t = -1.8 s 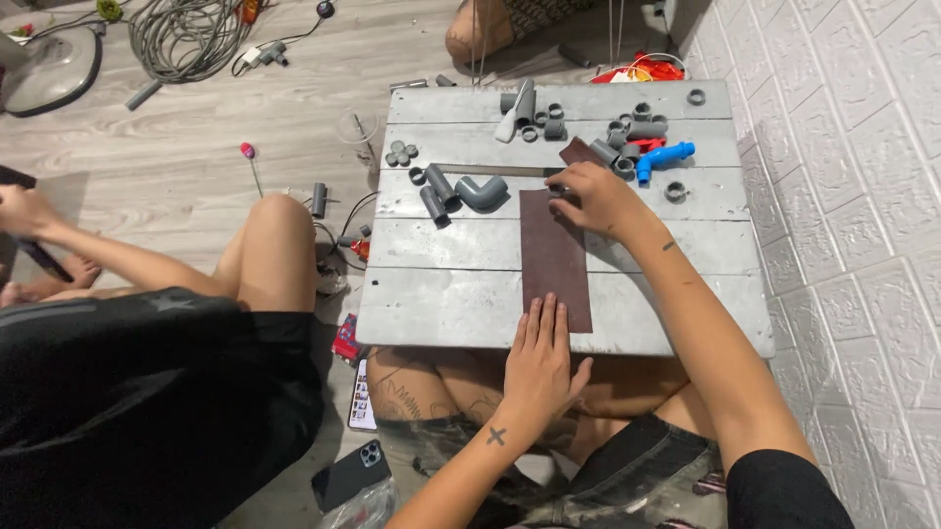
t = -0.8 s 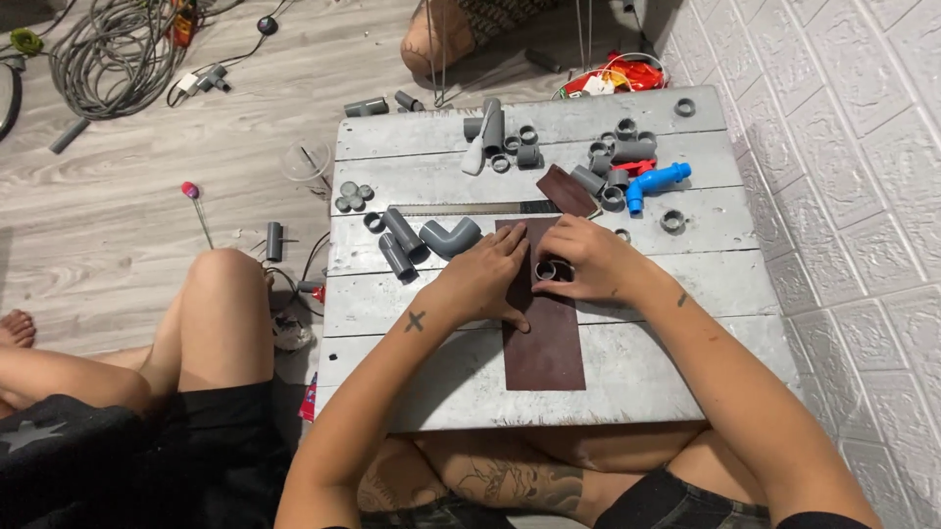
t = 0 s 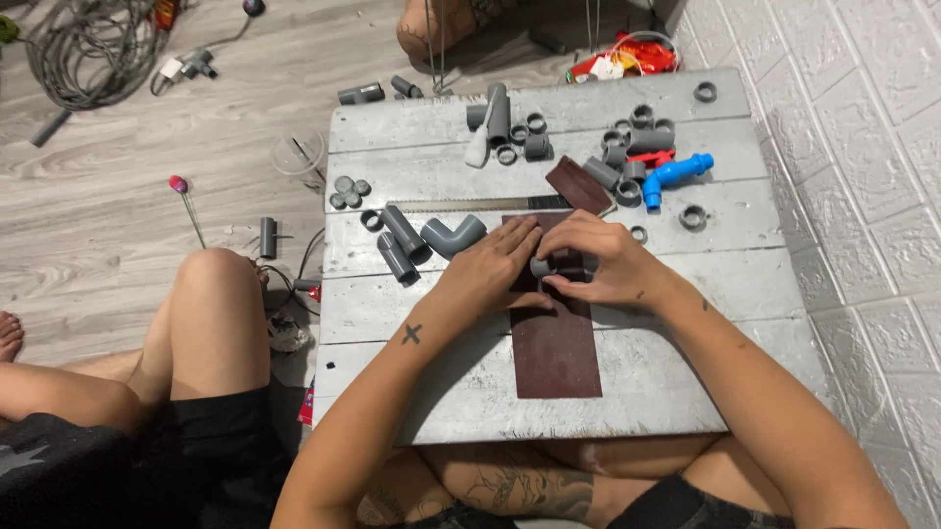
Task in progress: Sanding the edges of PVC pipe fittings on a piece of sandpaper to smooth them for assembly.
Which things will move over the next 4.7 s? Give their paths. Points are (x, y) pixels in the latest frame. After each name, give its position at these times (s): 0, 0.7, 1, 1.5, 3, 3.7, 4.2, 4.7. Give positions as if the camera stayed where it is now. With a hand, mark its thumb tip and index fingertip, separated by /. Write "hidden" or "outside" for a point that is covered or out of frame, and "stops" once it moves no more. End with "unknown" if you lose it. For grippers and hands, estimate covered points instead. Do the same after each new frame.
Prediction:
short gray PVC pipe ring: (543, 267) (537, 237) (526, 228) (534, 241) (552, 239) (544, 250) (553, 245) (554, 245)
left hand: (545, 310)/(538, 226) (535, 254)/(536, 219) (529, 248)/(527, 210) (536, 257)/(536, 222) (529, 247)/(519, 231) (520, 234)/(518, 237) (508, 225)/(506, 232) (539, 258)/(541, 237)
right hand: (545, 276)/(539, 257) (552, 245)/(562, 232) (547, 261)/(541, 222) (554, 282)/(533, 241) (565, 278)/(534, 256) (544, 289)/(559, 280) (554, 277)/(536, 257) (551, 287)/(556, 287)

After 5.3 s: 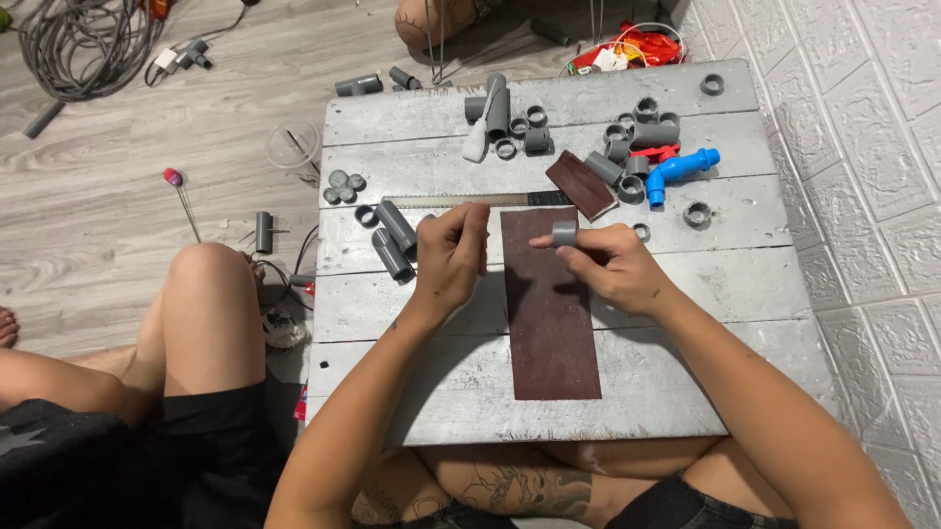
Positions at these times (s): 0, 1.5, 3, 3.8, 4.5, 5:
short gray PVC pipe ring: (565, 235) hidden (546, 277) (553, 268) (548, 250) (549, 253)
gray PVC elbow fitting: (437, 238) (437, 238) (437, 238) (471, 235) (496, 240) (515, 247)
left hand: (482, 202)/(489, 251) (585, 272)/(620, 251) (506, 272)/(517, 257) (469, 252)/(484, 214) (508, 257)/(512, 223) (530, 267)/(535, 235)
right hand: (566, 248)/(540, 245) (681, 180)/(586, 170) (546, 292)/(536, 273) (552, 282)/(541, 261) (547, 260)/(545, 239) (547, 260)/(547, 243)

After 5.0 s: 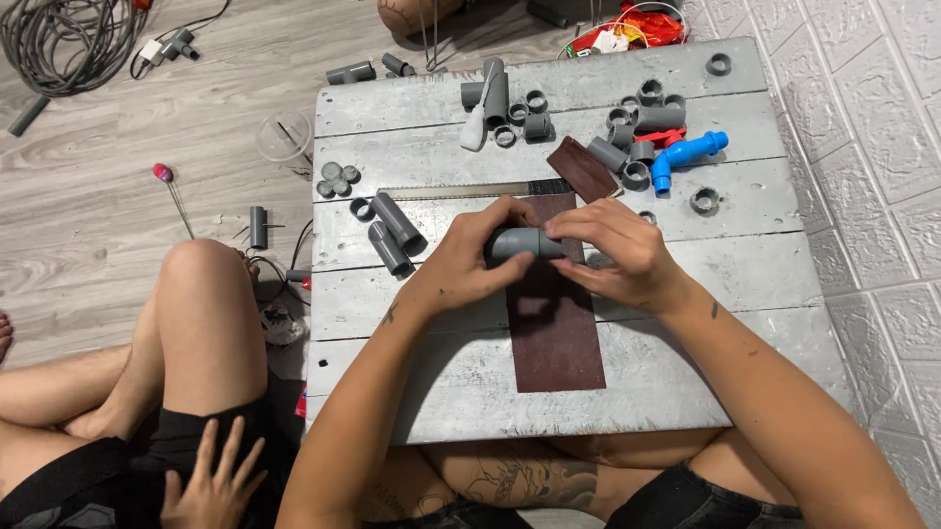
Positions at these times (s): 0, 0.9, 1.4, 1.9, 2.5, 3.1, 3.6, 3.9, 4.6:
short gray PVC pipe ring: (548, 244) (548, 241) (538, 232) (538, 239) (526, 232) (526, 231) (530, 224) (530, 224) (541, 232)
gray PVC elbow fitting: (512, 244) (511, 245) (505, 237) (507, 241) (497, 237) (497, 234) (497, 229) (495, 232) (501, 238)
right hand: (547, 251)/(546, 233) (551, 248)/(549, 224) (554, 238)/(555, 222) (551, 242)/(552, 226) (555, 234)/(551, 224) (558, 236)/(550, 231) (551, 240)/(549, 216) stops

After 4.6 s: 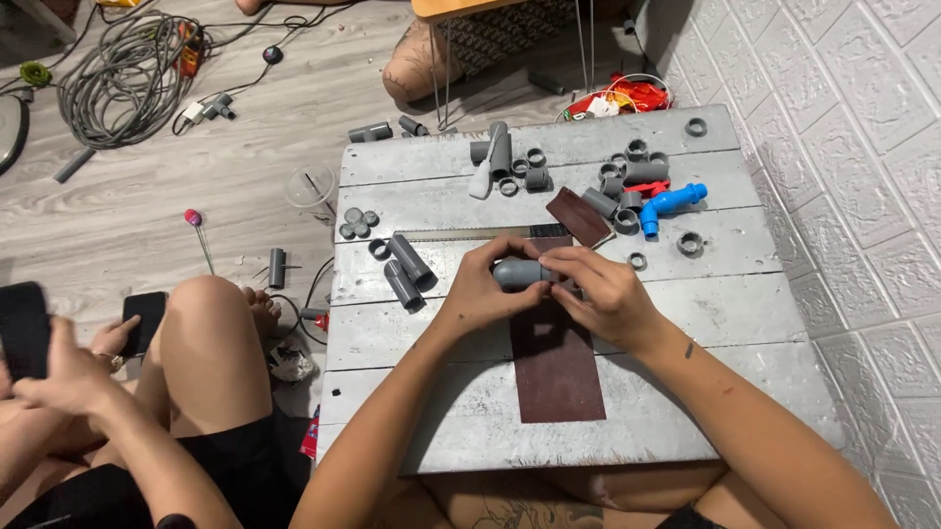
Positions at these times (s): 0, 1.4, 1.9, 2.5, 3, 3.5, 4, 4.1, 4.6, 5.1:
short gray PVC pipe ring: (547, 272) (539, 296) stops
left hand: (546, 290)/(535, 256) (493, 257)/(497, 232) (488, 275)/(492, 263) (509, 316)/(514, 274) (520, 327)/(528, 262) stops
right hand: (549, 279)/(542, 261) (546, 310)/(542, 302) (544, 315)/(538, 294) (547, 320)/(528, 293) (554, 309)/(540, 298) (551, 308)/(539, 292) (551, 310)/(536, 298) stops

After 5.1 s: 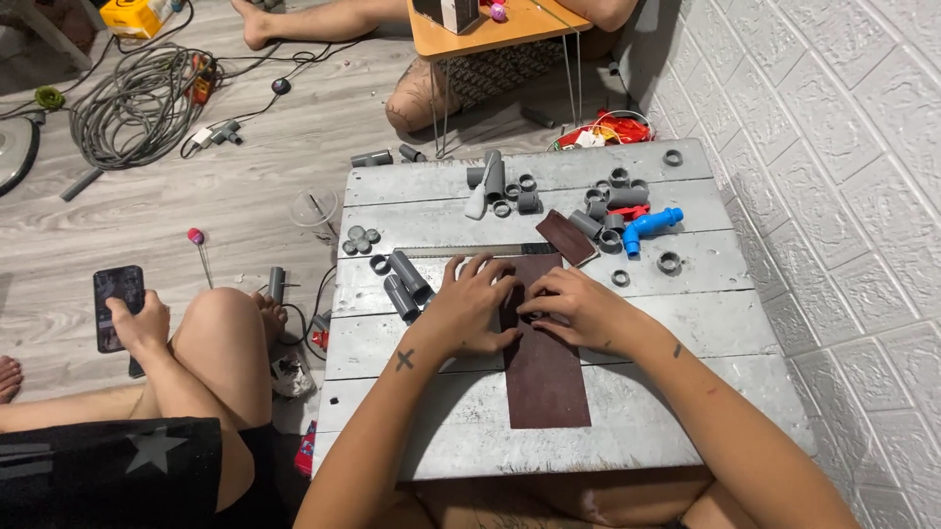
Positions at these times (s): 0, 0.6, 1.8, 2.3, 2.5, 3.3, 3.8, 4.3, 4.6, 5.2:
gray PVC elbow fitting: hidden hidden hidden hidden hidden hidden hidden (479, 260) (465, 257) (458, 268)
left hand: (510, 336)/(515, 280) (511, 334)/(515, 279) (511, 336)/(515, 280) (512, 337)/(516, 282) (512, 337)/(516, 282) (480, 317)/(465, 280) (467, 331)/(463, 293) (469, 280)/(490, 261) (501, 312)/(503, 283) (507, 342)/(505, 300)

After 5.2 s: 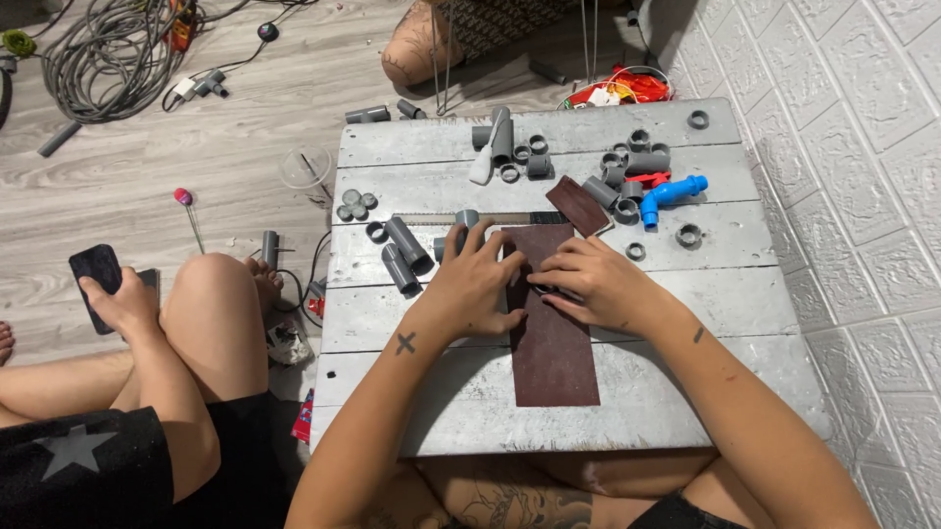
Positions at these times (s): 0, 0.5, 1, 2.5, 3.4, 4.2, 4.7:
short gray PVC pipe ring: (544, 288) (543, 284) (542, 291) (550, 282) (565, 269) (600, 409) (593, 388)
left hand: (514, 315)/(513, 270) (514, 316)/(515, 268) (515, 317)/(513, 273) (516, 323)/(524, 256) (517, 326)/(527, 259) (587, 481)/(569, 413) (584, 471)/(569, 408)
right hand: (545, 297)/(535, 283) (544, 292)/(534, 279) (546, 299)/(534, 289) (552, 290)/(546, 278) (563, 277)/(557, 261) (601, 426)/(591, 397) (592, 400)/(583, 376)

